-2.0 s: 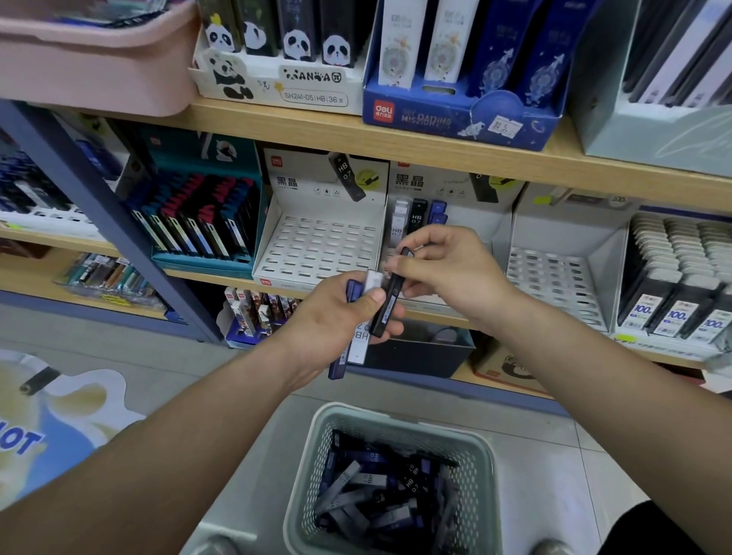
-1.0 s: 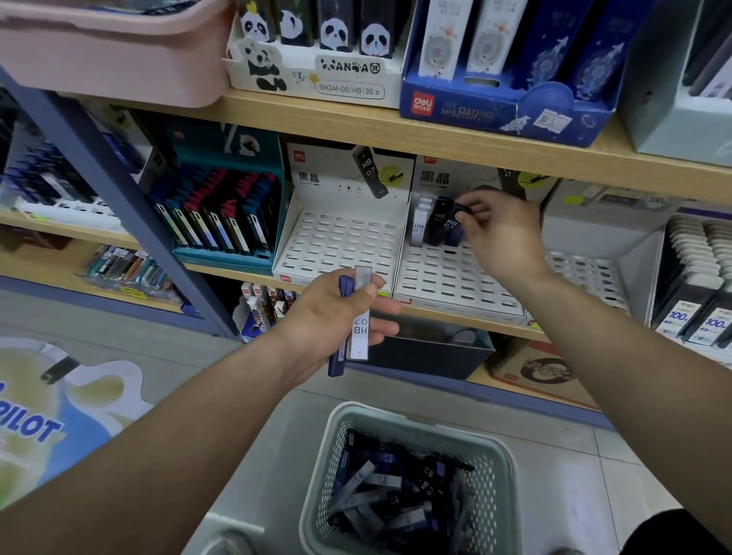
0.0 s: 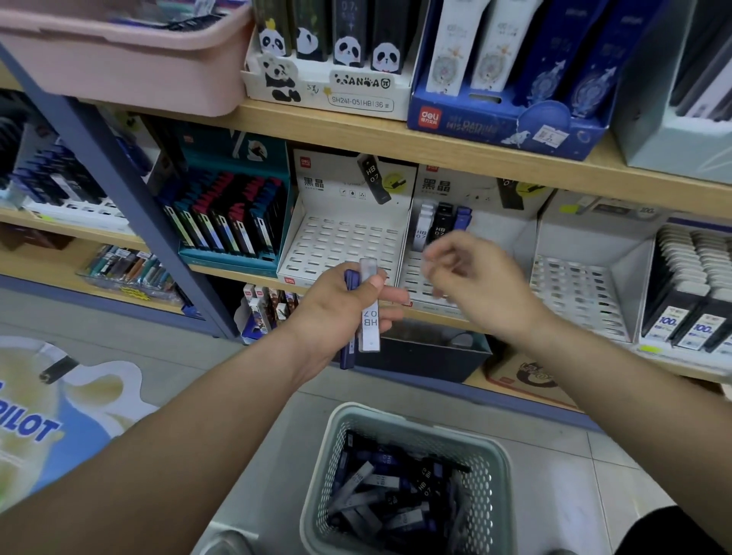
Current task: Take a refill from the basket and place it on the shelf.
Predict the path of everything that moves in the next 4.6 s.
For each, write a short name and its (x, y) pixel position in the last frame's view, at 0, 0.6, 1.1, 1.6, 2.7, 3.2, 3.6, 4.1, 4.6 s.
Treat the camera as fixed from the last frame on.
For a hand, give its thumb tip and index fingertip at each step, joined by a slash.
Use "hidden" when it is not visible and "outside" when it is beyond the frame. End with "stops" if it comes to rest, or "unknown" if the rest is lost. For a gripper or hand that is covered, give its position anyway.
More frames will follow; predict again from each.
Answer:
white lead refill case: (369, 304) (410, 281) (444, 235) (423, 235) (418, 238) stops
blue lead refill case: (349, 318) (339, 290) (341, 328) (348, 319) (437, 281) (469, 242) (457, 238) stops
left hand: (379, 274)/(389, 277) (365, 273)/(376, 272) (378, 297)/(383, 302) (372, 301)/(375, 286) (416, 315)/(421, 305) (402, 302)/(404, 282) (400, 303)/(401, 289) (387, 378)/(386, 360) (336, 497)/(340, 472)
right hand: (423, 270)/(423, 263) (426, 286)/(417, 269) (456, 223)/(462, 215) (433, 233)/(430, 226) (469, 260)/(469, 246) (486, 234)/(485, 225) (471, 241)/(460, 221) (466, 336)/(465, 322) (393, 486)/(401, 444)

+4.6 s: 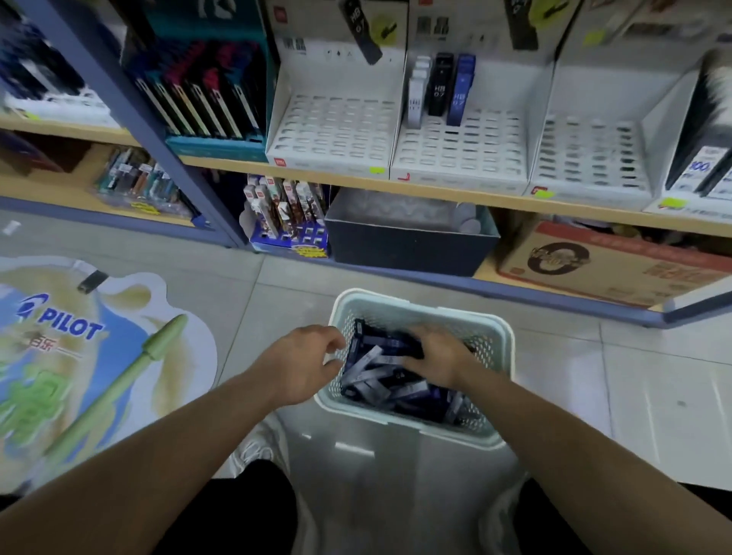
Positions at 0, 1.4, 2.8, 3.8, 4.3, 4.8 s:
black lead refill case: hidden hidden hidden (414, 363) (412, 363) (435, 349)
white lead refill case: hidden hidden hidden (390, 370) (389, 366) (385, 352)
left hand: (340, 359)/(344, 342) (389, 370)/(385, 338) (397, 364)/(388, 339) (408, 356)/(404, 351) (405, 355)/(400, 352) (411, 332)/(390, 327)
right hand: (398, 359)/(406, 327) (414, 377)/(413, 343) (421, 359)/(424, 346) (407, 361)/(412, 356) (407, 359)/(410, 354) (434, 350)/(414, 336)

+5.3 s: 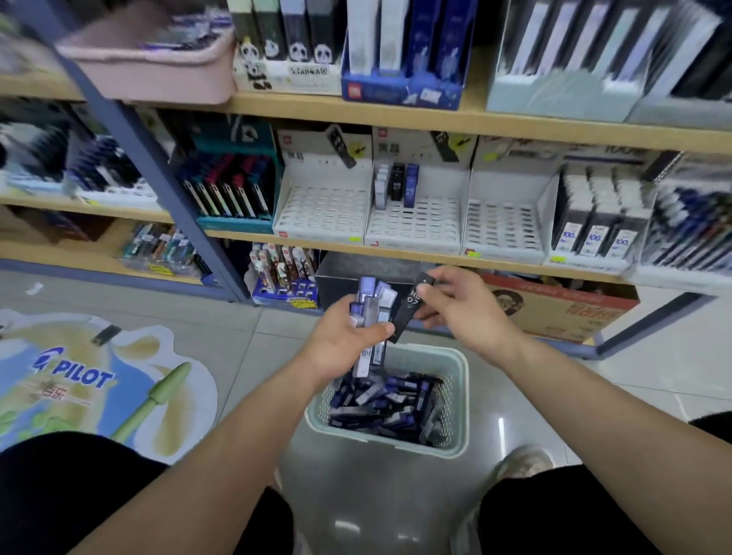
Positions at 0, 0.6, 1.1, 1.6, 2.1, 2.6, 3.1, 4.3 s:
black lead refill case: (409, 308) (417, 209) (400, 188) (394, 188) stops
black lead refill case: hidden hidden hidden hidden (348, 259) (361, 241) (377, 222) (342, 198)
white lead refill case: (384, 298) (346, 229) (341, 222) (339, 222) (347, 217) (352, 213) (360, 211) (298, 221)
white lead refill case: (366, 338) (333, 266) (328, 257) (327, 258) (334, 252) (340, 250) (347, 248) (295, 254)
blue lead refill case: (366, 289) (327, 221) (323, 212) (321, 214) (328, 209) (333, 204) (341, 202) (283, 212)
left hand: (393, 326)/(379, 310) (359, 241)/(334, 232) (349, 234)/(336, 233) (345, 236)/(333, 236) (358, 232)/(349, 227) (362, 233)/(364, 224) (367, 229)/(372, 230) (311, 232)/(305, 233)
right hand: (418, 287)/(416, 286) (427, 194)/(430, 188) (405, 179)/(404, 174) (406, 179)/(399, 168) (360, 209)/(357, 206) (369, 210)/(362, 206) (387, 199)/(373, 199) (349, 190)/(346, 176)

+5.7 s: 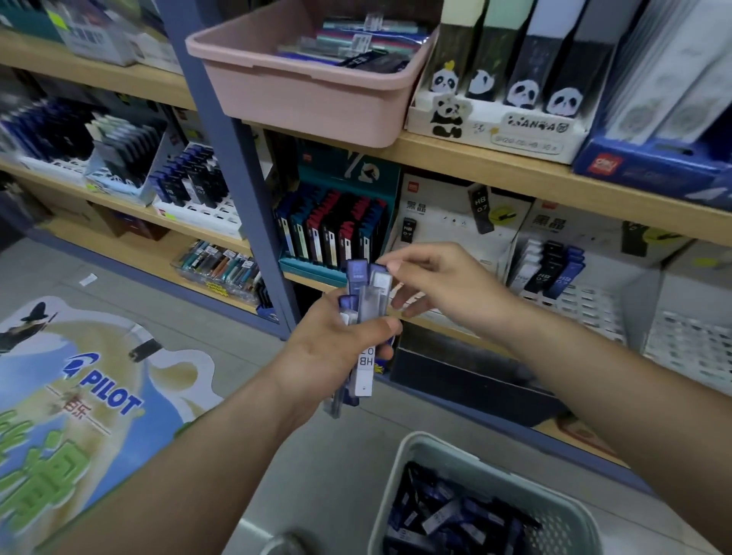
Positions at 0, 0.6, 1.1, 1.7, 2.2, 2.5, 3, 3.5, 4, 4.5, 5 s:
white lead refill case: (380, 288) (468, 289) (462, 295) (433, 231) (425, 233) stops
white lead refill case: (367, 342) (410, 339) (413, 341) (368, 336) (369, 332) (363, 333) (414, 358) (448, 371) (486, 318) (503, 365) (552, 300)
blue lead refill case: hidden hidden (424, 282) (377, 278) (378, 274) (371, 275) (439, 289) (449, 291) (459, 293) (474, 288) (459, 308)
blue lead refill case: (357, 276) (397, 271) (401, 277) (357, 273) (359, 270) (352, 270) (416, 285) (450, 296) (441, 310) (457, 309) (442, 325)
blue lead refill case: hidden hidden hidden hidden hidden hidden hidden hidden (417, 386) (434, 378) (414, 390)
translucent white lead refill case: hidden hidden hidden hidden hidden hidden hidden hidden (406, 368) (422, 364) (407, 373)
left hand: (396, 318)/(389, 311) (437, 312)/(438, 307) (436, 315)/(434, 309) (392, 310)/(384, 309) (394, 307)/(384, 305) (388, 306)/(380, 305) (450, 334)/(449, 328) (491, 345)/(489, 344) (479, 324)/(465, 323) (498, 318)/(473, 309) (468, 336)/(458, 333)
right hand: (387, 267)/(376, 268) (487, 286)/(478, 273) (482, 295)/(483, 271) (442, 222)/(439, 214) (435, 226)/(429, 219) (429, 241)/(422, 222) (425, 303)/(418, 272) (457, 323)/(462, 312) (516, 296)/(505, 285) (501, 380)/(486, 323) (561, 282)/(560, 257)

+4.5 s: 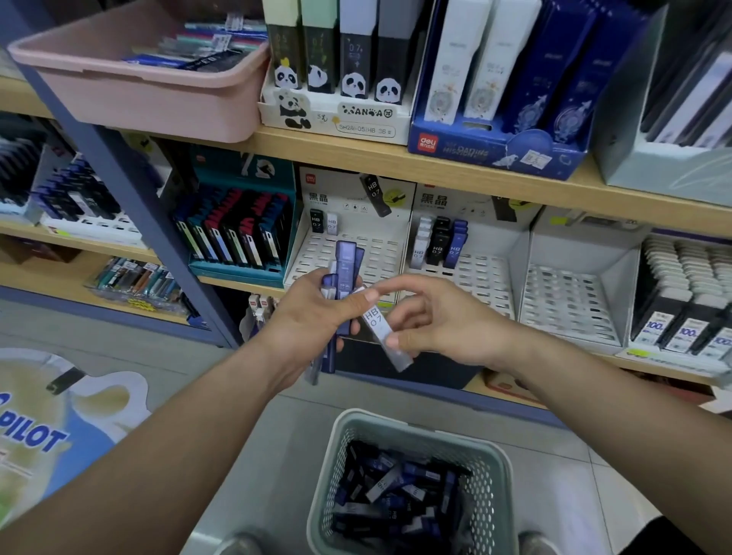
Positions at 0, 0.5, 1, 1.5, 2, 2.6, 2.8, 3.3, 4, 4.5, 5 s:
white lead refill case: (382, 330) (435, 268) (424, 255) stops
blue lead refill case: (357, 266) (353, 285) (345, 286) (344, 286) (363, 294) (380, 293) (396, 292) (476, 252) (456, 255) (462, 247) hidden
blue lead refill case: (344, 286) (339, 304) (332, 305) (331, 306) (349, 309) (346, 301) (352, 302) (374, 313) (367, 311) (383, 316) (403, 297)
blue lead refill case: (329, 352) (317, 367) (309, 371) (308, 371) (324, 374) (327, 359) (335, 359) (349, 369) (343, 368) (353, 371) (354, 354)
translucent white lead refill case: (317, 341) (309, 353) (301, 354) (300, 355) (316, 357) (318, 345) (325, 345) (342, 357) (335, 354) (347, 355) (345, 346)
left hand: (377, 289)/(362, 285) (362, 310)/(355, 309) (352, 313)/(348, 311) (353, 314)/(348, 312) (370, 315)/(371, 312) (368, 307)/(362, 300) (374, 308)/(367, 300) (393, 325)/(385, 323) (380, 318)/(378, 319) (397, 320)/(399, 316) (396, 316)/(386, 304)
right hand: (387, 344)/(369, 295) (442, 252)/(440, 229) (432, 243)/(430, 227) (428, 253)/(419, 237) (364, 284)/(356, 273) (396, 278)/(398, 267) (410, 280)/(413, 253) (489, 242)/(490, 232) (464, 253)/(454, 237) (388, 285)/(384, 278) (414, 287)/(416, 268)

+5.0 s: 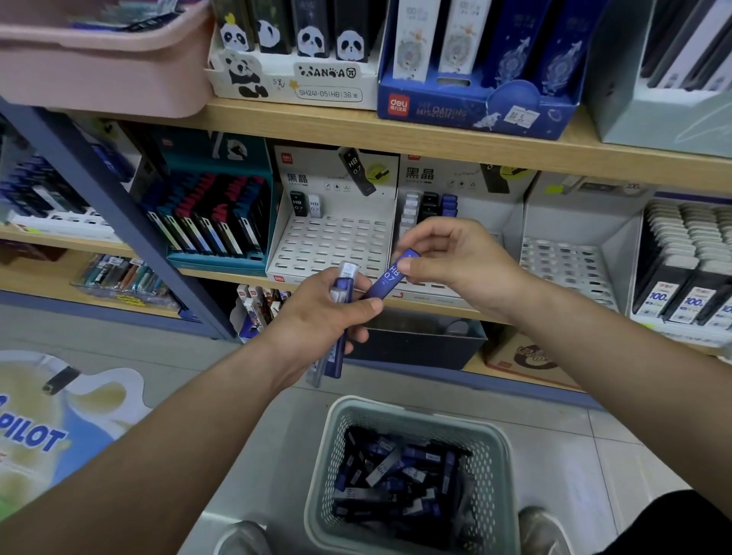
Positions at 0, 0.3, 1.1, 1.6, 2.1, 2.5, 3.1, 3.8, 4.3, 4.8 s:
blue lead refill case: (387, 280) (428, 254) (448, 241) hidden hidden hidden hidden hidden hidden hidden
blue lead refill case: (337, 343) (336, 343) (352, 331) (364, 326) (375, 313) (385, 296) (436, 261) (446, 248) hidden hidden
translucent white lead refill case: (347, 276) (341, 281) (347, 280) (358, 276) (363, 278) (362, 282) (358, 281) (352, 285) (363, 290) (392, 285)
translucent white lead refill case: (327, 335) (327, 340) (342, 340) (350, 339) (352, 336) (348, 334) (349, 329) (349, 324) (360, 317) (357, 307)
left hand: (380, 300)/(370, 289) (379, 302)/(364, 296) (372, 314)/(374, 294) (379, 312)/(380, 287) (379, 310)/(386, 292) (376, 301)/(384, 296) (374, 300)/(378, 295) (362, 315)/(373, 309) (378, 305)/(387, 291) (383, 303)/(387, 295)
right hand: (398, 268)/(399, 248) (442, 242)/(447, 222) (463, 232)/(453, 222) (385, 263)/(383, 253) (383, 274)/(371, 262) (405, 260)/(394, 255) (447, 241)/(450, 221) (456, 243)/(446, 231) (378, 277)/(378, 272) (399, 263)/(403, 261)

